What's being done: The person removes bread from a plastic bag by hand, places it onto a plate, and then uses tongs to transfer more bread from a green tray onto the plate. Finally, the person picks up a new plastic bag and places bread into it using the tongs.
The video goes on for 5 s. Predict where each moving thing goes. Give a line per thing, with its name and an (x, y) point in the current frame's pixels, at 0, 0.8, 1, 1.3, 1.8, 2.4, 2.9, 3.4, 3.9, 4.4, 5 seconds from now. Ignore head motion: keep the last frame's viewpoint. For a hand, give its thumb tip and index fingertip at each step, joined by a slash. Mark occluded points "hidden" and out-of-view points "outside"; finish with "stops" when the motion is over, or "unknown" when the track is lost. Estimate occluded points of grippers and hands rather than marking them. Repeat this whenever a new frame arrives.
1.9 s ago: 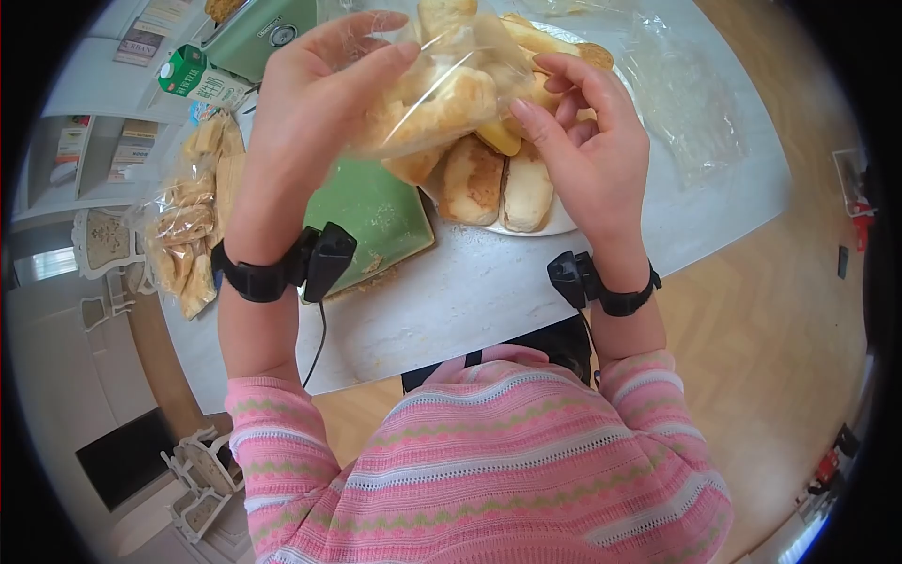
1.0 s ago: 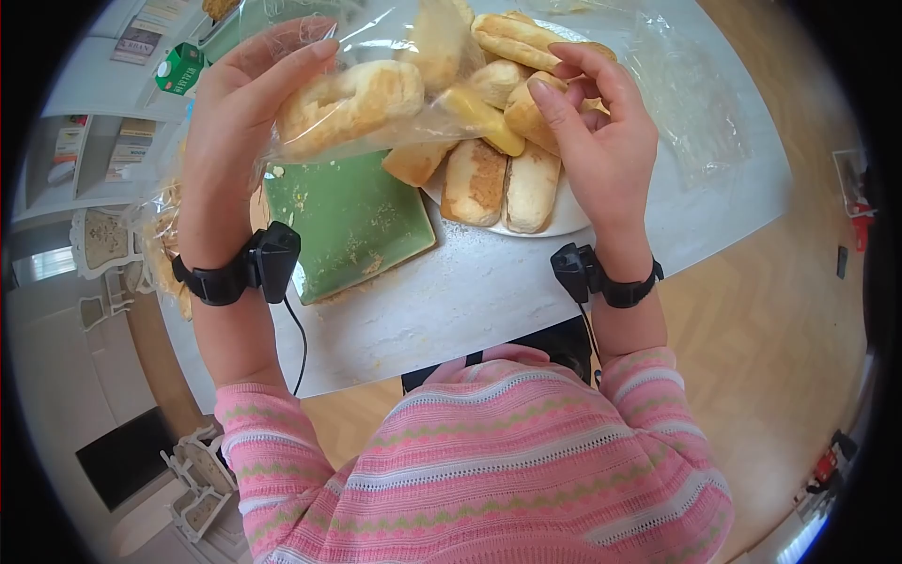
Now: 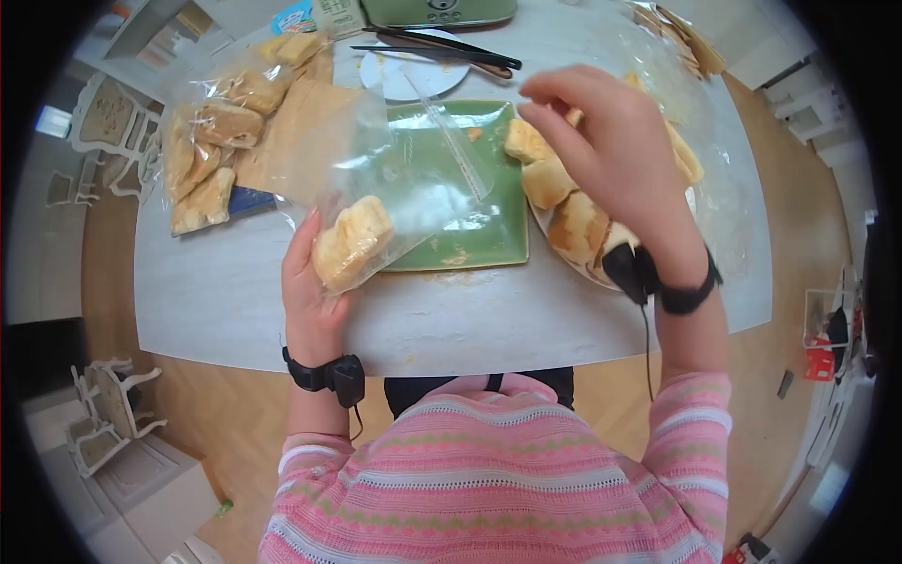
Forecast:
clear zip bag (single-roll pack): (378, 176) (343, 193) (314, 188) (300, 187) (329, 206) (409, 182) (443, 176) (451, 176) (386, 159) (357, 189) (394, 204)
oblong bread with a hole: (352, 243) (378, 237) (361, 228) (351, 230) (378, 250) (419, 247) (581, 193) (615, 213) stops
black tongs: (444, 51) (401, 47) (380, 31) (399, 141) (448, 258) (514, 278) (654, 257) (677, 274) (712, 277) (508, 232) (506, 211)
left hand: (309, 214)/(334, 188) (309, 252)/(313, 214) (296, 243)/(298, 220) (263, 245)/(279, 231) (282, 250)/(301, 243) (319, 213)/(347, 204) (347, 191)/(373, 185) (364, 195)/(387, 196) (307, 210)/(333, 203) (279, 235)/(306, 221) (320, 226)/(344, 216)
right hand: (540, 105)/(542, 94) (434, 47)/(443, 42) (413, 46)/(430, 33) (471, 162)/(480, 145) (506, 292)/(504, 248) (569, 313)/(559, 287) (685, 305)/(676, 285) (702, 324)/(706, 303) (722, 344)/(734, 311) (516, 295)/(528, 252) (501, 260)/(521, 229)

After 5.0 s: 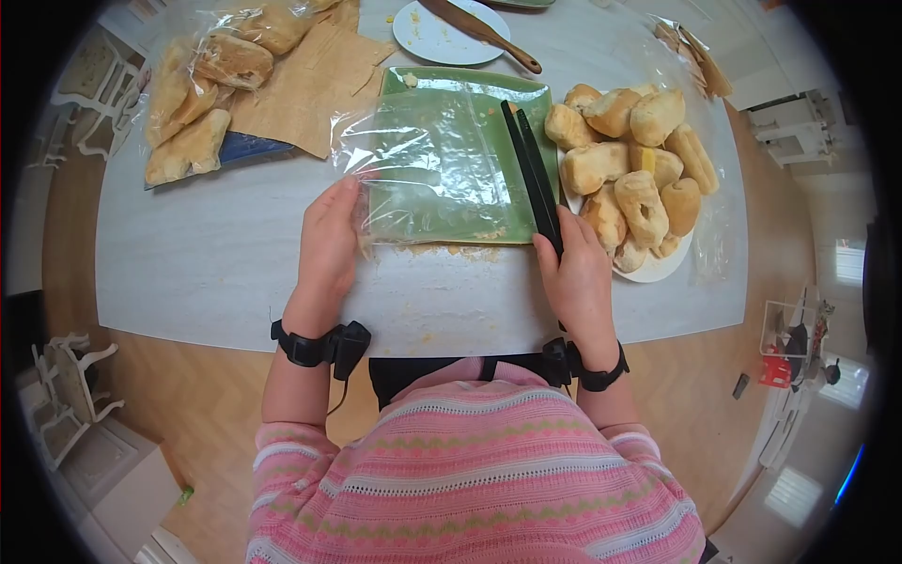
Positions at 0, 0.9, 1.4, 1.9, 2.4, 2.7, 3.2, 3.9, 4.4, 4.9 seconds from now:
clear zip bag (single-roll pack): (426, 166) (408, 184) (349, 179) (402, 225) (673, 219) (732, 234) (714, 217) (720, 236) stops
black tongs: (537, 190) (502, 158) (497, 170) (481, 193) stops
clear zip bag (three-roll pack): (172, 78) (172, 78) (172, 78) (172, 78) (172, 78) (172, 78) (172, 78) (172, 78) (165, 74) (143, 65)
pale rectangular bread: hidden hidden hidden hidden hidden hidden hidden (141, 96) (138, 85) (116, 79)
golden oblong bread: hidden hidden hidden hidden hidden hidden hidden (146, 68) (149, 65) (128, 56)
square bun with yellow filling: hidden hidden hidden hidden hidden hidden hidden (135, 131) (129, 118) (125, 109)
left hand: (347, 179)/(374, 172) (335, 211)/(359, 199) (260, 225)/(271, 195) (289, 244)/(308, 209) (315, 218)/(332, 197) (373, 214)/(384, 194) (406, 208)/(408, 188) (258, 154)/(241, 133) (176, 87)/(156, 70) (117, 114)/(113, 105)
right hand: (544, 238)/(566, 209) (515, 217)/(535, 178) (498, 227)/(537, 164) (508, 286)/(522, 205) (721, 283)/(728, 248) (744, 273)/(748, 261) (710, 238)/(721, 218) (737, 254)/(745, 238) (721, 263)/(733, 240) (697, 256)/(708, 230)

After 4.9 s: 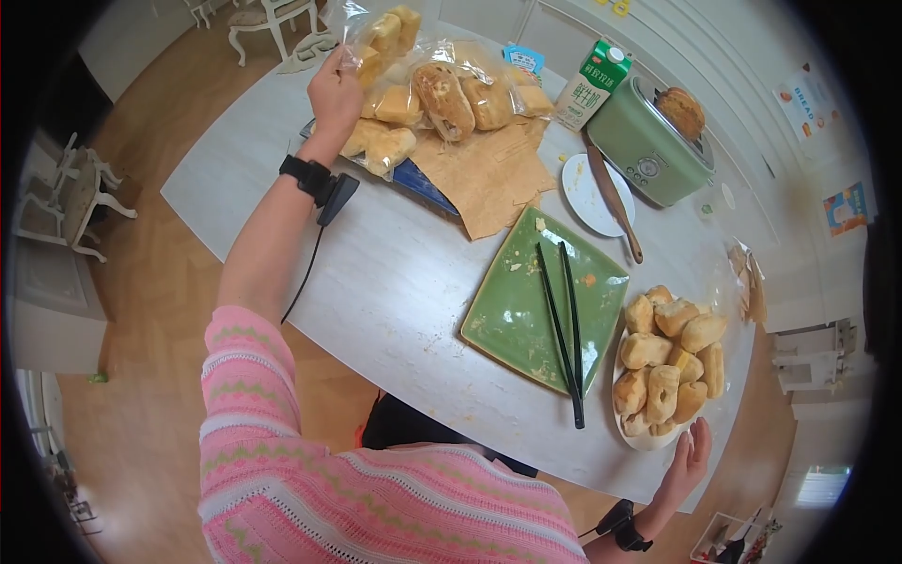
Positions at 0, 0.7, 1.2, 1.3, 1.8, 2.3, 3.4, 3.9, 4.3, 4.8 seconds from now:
black tongs: (565, 333) (565, 333) (565, 333) (565, 333) (565, 333) (565, 333) (555, 330) (612, 329) (590, 364) (572, 375)
clear zip bag (three-roll pack): (381, 35) (543, 279) (555, 315) (552, 310) (519, 298) (493, 288) (484, 270) (491, 261) (506, 260) (518, 270)
pale rectangular bread: (383, 34) (578, 321) (606, 359) (599, 356) (564, 344) (530, 322) (527, 298) (532, 296) (543, 284) (555, 289)
golden oblong bread: (406, 27) (612, 338) (634, 378) (627, 376) (585, 371) (546, 357) (531, 336) (533, 333) (537, 320) (543, 325)
square bun with yellow filling: (366, 65) (522, 304) (568, 344) (563, 335) (531, 313) (511, 284) (515, 254) (525, 248) (544, 232) (563, 240)
left hand: (351, 58)/(349, 45) (505, 252)/(524, 266) (526, 332)/(527, 288) (516, 327)/(517, 289) (501, 302)/(513, 288) (486, 278)/(500, 274) (498, 247)/(498, 244) (506, 237)/(509, 235) (520, 214)/(526, 220) (541, 215)/(541, 223)
right hand: (686, 437)/(701, 422) (558, 393)/(620, 334) (584, 381)/(599, 338) (582, 380)/(594, 339) (538, 386)/(542, 347) (531, 404)/(531, 376) (575, 381)/(596, 356) (618, 398)/(629, 374) (607, 425)/(606, 402) (601, 439)/(602, 412)

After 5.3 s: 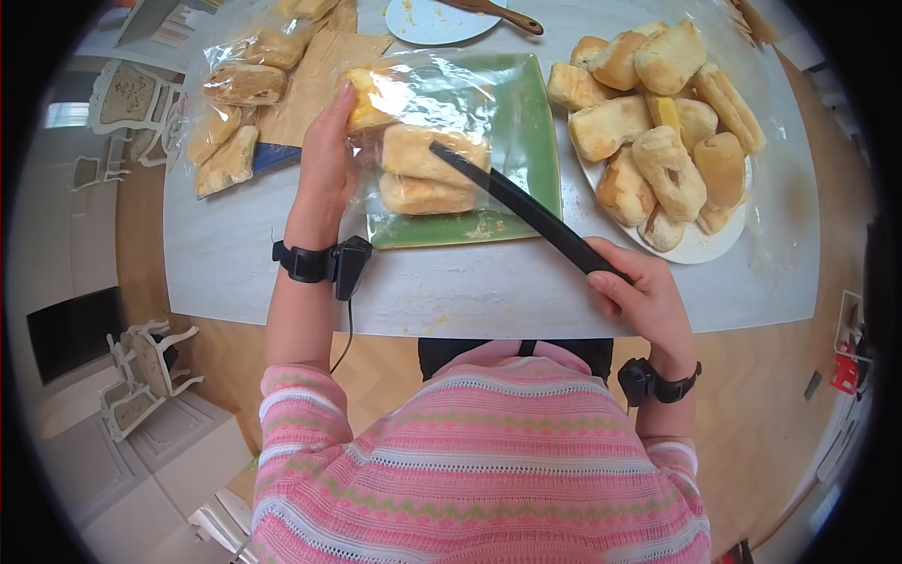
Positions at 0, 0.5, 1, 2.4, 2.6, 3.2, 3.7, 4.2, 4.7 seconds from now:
black tongs: (530, 209) (673, 232) (773, 282) (787, 242) (786, 229) (790, 225) (770, 272) (750, 289) (765, 293)
pale rectangular bread: (434, 155) (586, 114) (786, 165) (782, 121) (777, 109) (777, 108) (776, 163) (750, 181) (751, 184)
golden oblong bread: (427, 195) (424, 167) stops
square bun with yellow filling: (372, 99) (354, 106) (358, 108) stops
pale flat bread roll: (669, 58) (669, 58) (669, 58) (679, 73) stops
right hand: (594, 280)/(581, 245) (686, 319)/(682, 282) (755, 327)/(757, 301) (774, 289)/(776, 265) (777, 278)/(778, 255) (781, 274)/(779, 248) (757, 314)/(756, 292) (738, 334)/(737, 313) (753, 338)/(756, 318)

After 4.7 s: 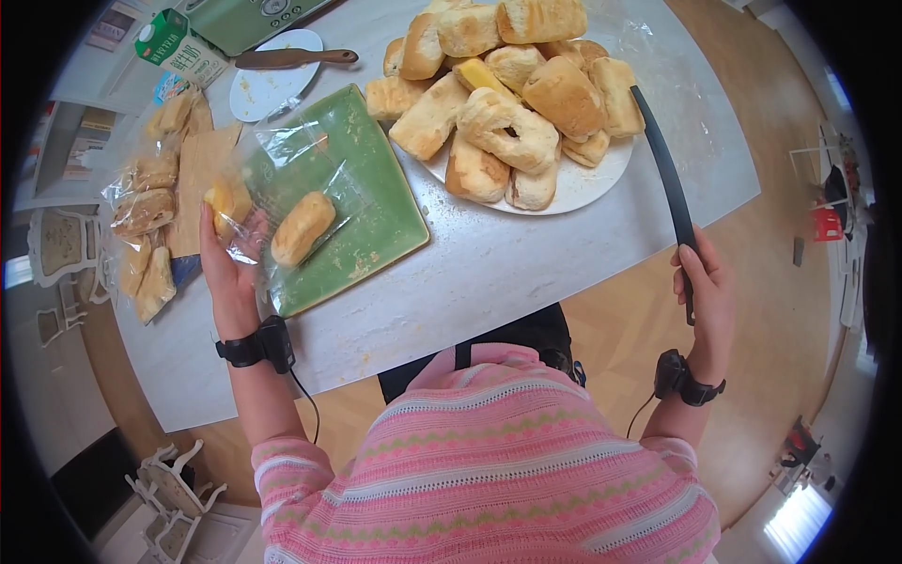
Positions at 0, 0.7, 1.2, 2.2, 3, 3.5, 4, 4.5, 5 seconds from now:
black tongs: (675, 197) (630, 178) (414, 218) (501, 216) (638, 201) (648, 106) (640, 66) (626, 33) (578, 64)
clear zip bag (three-roll pack): (292, 202) (296, 198) (272, 223) (286, 204) (292, 212) (290, 203) (289, 194) stops
golden oblong bread: (302, 227) (318, 222) (308, 234) (412, 162) (564, 113) (534, 54) (533, 41) (524, 51) (516, 47)
left hand: (203, 205)/(234, 194) (201, 213)/(227, 194) (180, 245)/(201, 210) (192, 232)/(214, 210) (196, 226)/(214, 207) (196, 229)/(214, 211) (200, 224)/(218, 207) stops
right hand: (685, 248)/(683, 226) (654, 275)/(653, 231) (485, 265)/(480, 229) (576, 278)/(555, 242) (670, 279)/(660, 242) (713, 170)/(695, 137) (724, 123)/(704, 91) (715, 70)/(689, 36) (680, 150)/(656, 101)

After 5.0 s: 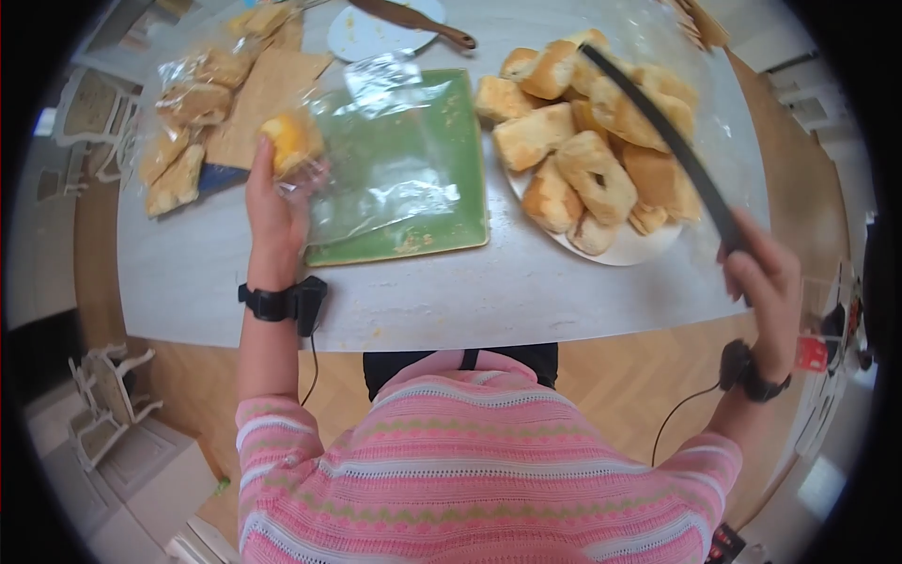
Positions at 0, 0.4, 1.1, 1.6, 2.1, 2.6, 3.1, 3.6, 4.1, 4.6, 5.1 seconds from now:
black tongs: (684, 152) (521, 177) (461, 205) (463, 215) (665, 293) (665, 283) (678, 277) (699, 267) (643, 251) (470, 195) (457, 188)
clear zip bag (three-roll pack): (366, 148) (346, 161) (354, 195) (362, 173) (371, 165) (387, 158) (391, 160) (392, 160) (382, 153) (348, 173) (334, 179)
square bun with yellow filling: (292, 141) (291, 143) (321, 153) (372, 189) (631, 240) (645, 236) stops
left hand: (264, 143)/(289, 132) (242, 158)/(277, 136) (258, 168)/(299, 146) (264, 159)/(303, 134) (256, 151)/(289, 132) (278, 147)/(309, 133) (284, 149)/(314, 137) (287, 147)/(316, 137) (280, 151)/(286, 139) (277, 158)/(290, 147) (293, 179)/(277, 146)
right hand: (734, 255)/(729, 209) (600, 249)/(594, 208) (538, 272)/(531, 230) (543, 276)/(533, 241) (677, 360)/(678, 326) (676, 332)/(677, 306) (701, 310)/(703, 284) (716, 317)/(723, 292) (649, 332)/(647, 294) (500, 274)/(500, 237) (476, 256)/(480, 222)

